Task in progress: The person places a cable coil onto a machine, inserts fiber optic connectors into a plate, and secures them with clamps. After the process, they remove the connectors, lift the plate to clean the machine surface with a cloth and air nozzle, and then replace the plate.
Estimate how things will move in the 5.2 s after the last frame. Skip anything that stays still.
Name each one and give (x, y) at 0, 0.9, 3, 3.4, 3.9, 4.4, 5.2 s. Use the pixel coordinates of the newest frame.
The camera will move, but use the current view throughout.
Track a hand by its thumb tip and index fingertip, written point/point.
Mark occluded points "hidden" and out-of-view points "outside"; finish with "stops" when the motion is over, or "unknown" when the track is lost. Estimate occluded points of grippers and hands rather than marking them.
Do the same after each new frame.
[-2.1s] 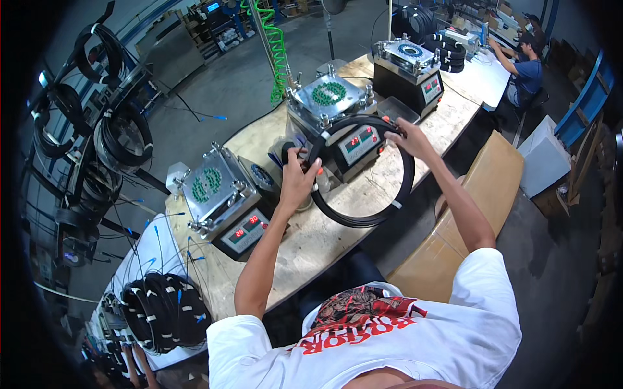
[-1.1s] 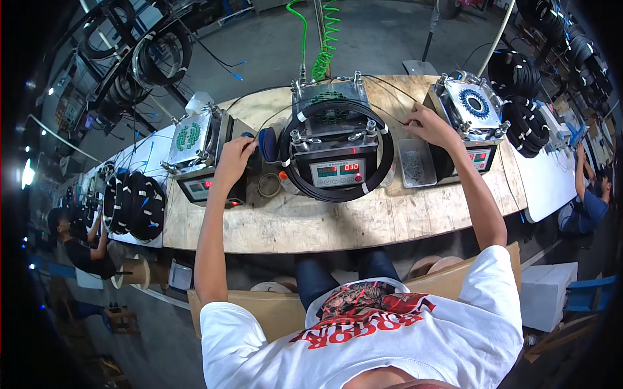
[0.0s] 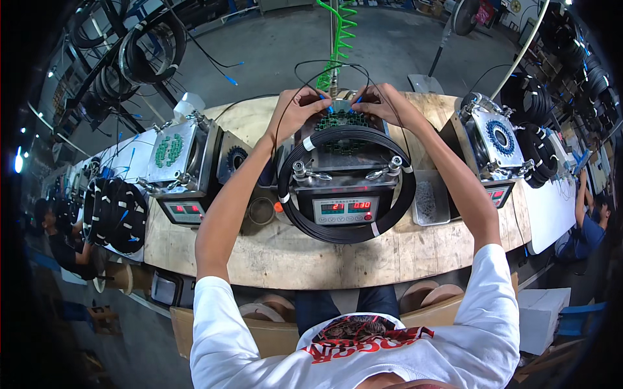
left hand: (328, 102)/(328, 100) (328, 102)/(330, 101) (335, 113)/(333, 110) (337, 116)/(332, 113) (336, 111)/(331, 108) stops
right hand: (354, 108)/(356, 106) (351, 113)/(352, 105) (350, 116)/(356, 112) (350, 114)/(356, 112) (356, 93)/(370, 93) (380, 85)/(380, 88) (379, 80)/(380, 72)

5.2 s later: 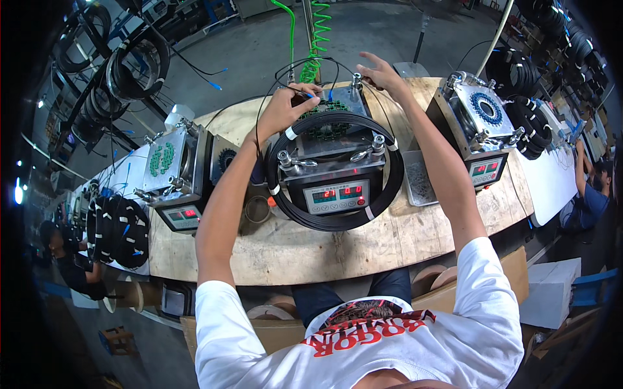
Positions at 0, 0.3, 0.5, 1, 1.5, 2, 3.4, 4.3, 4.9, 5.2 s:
left hand: (315, 100)/(315, 99) (266, 83)/(270, 79) (298, 85)/(301, 85) (279, 80)/(281, 90) (274, 82)/(275, 85) (251, 87)/(254, 84) (272, 169)/(263, 168) (268, 170)/(261, 170) (267, 167)/(262, 164) (268, 168)/(263, 165)
right hand: (356, 68)/(357, 61) (383, 83)/(381, 69) (374, 113)/(368, 105) (375, 154)/(367, 144) (376, 156)/(368, 139) (376, 154)/(367, 136) (375, 158)/(369, 138) (392, 147)/(395, 144) (397, 137)/(402, 132) (393, 146)/(400, 136)

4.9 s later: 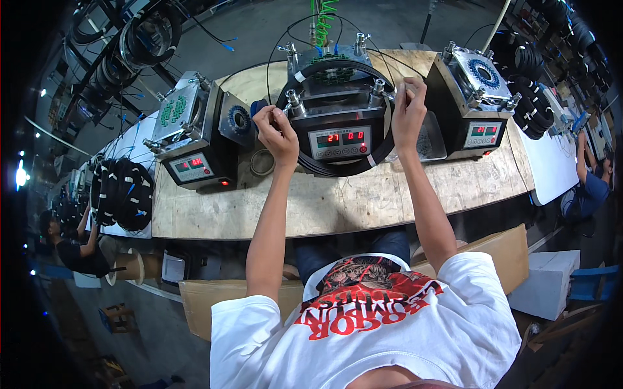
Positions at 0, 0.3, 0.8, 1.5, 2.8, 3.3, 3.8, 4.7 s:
left hand: (276, 109)/(272, 107) (277, 110)/(273, 108) (278, 109)/(275, 107) (278, 107)/(271, 104) (285, 110)/(279, 110) (279, 107)/(276, 109) (270, 48)/(280, 54) (277, 50)/(285, 58)
right hand: (398, 87)/(403, 83) (394, 94)/(401, 86) (393, 98)/(394, 99) (367, 140)/(373, 106) (369, 134)/(378, 111) (396, 93)/(398, 97) (381, 34)/(377, 38) (370, 38)/(367, 47)

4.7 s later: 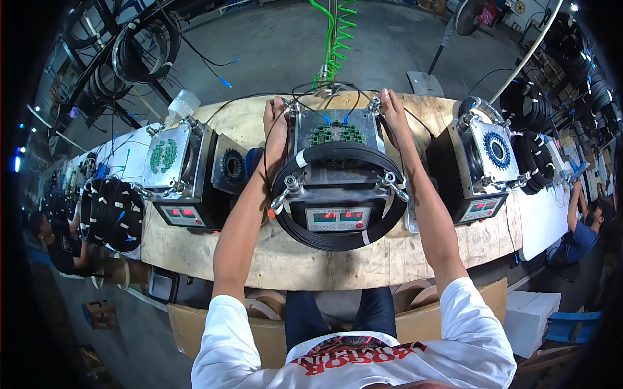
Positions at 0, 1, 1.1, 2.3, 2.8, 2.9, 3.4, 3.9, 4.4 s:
left hand: (278, 96)/(286, 106) (306, 119)/(290, 97) (302, 121)/(293, 97) (294, 116)/(291, 88) (304, 114)/(299, 89) (306, 114)/(301, 90) (301, 110)/(295, 93) stops
right hand: (383, 91)/(378, 101) (366, 111)/(373, 95) (367, 112)/(372, 94) (369, 112)/(372, 89) (365, 116)/(371, 86) (367, 116)/(373, 86) (365, 117)/(372, 86) (369, 117)/(374, 87) (370, 119)/(376, 92)

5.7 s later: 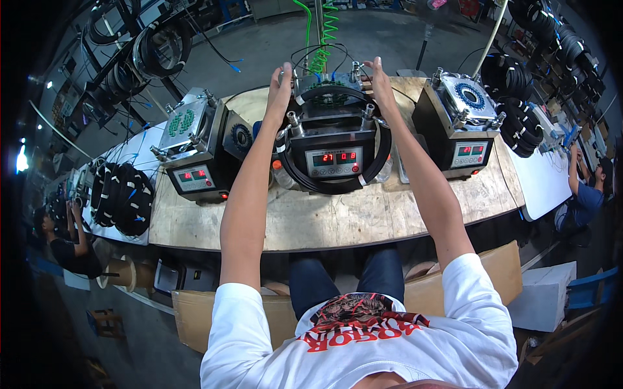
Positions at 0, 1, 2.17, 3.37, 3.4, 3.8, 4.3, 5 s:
left hand: (288, 67)/(283, 72) (274, 67)/(290, 81) (274, 68)/(291, 79) (277, 68)/(289, 80) (277, 68)/(289, 80) (279, 67)/(294, 82) (281, 65)/(281, 72) (282, 66)/(284, 76)

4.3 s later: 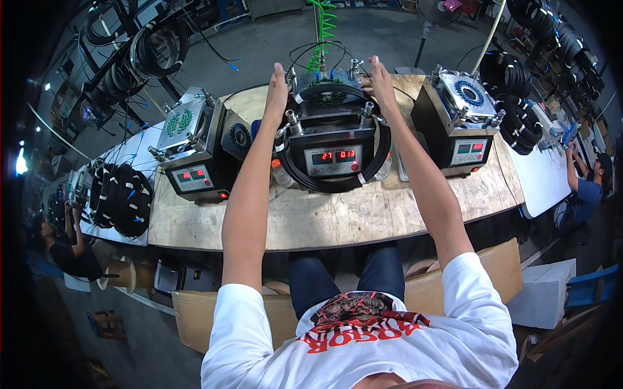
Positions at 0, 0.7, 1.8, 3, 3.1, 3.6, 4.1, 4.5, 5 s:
left hand: (278, 64)/(278, 71) (279, 65)/(281, 75) (276, 64)/(288, 83) (280, 66)/(286, 75) (279, 66)/(286, 78) (280, 65)/(287, 78) (278, 66)/(287, 83) (279, 64)/(290, 81) (281, 66)/(292, 81)

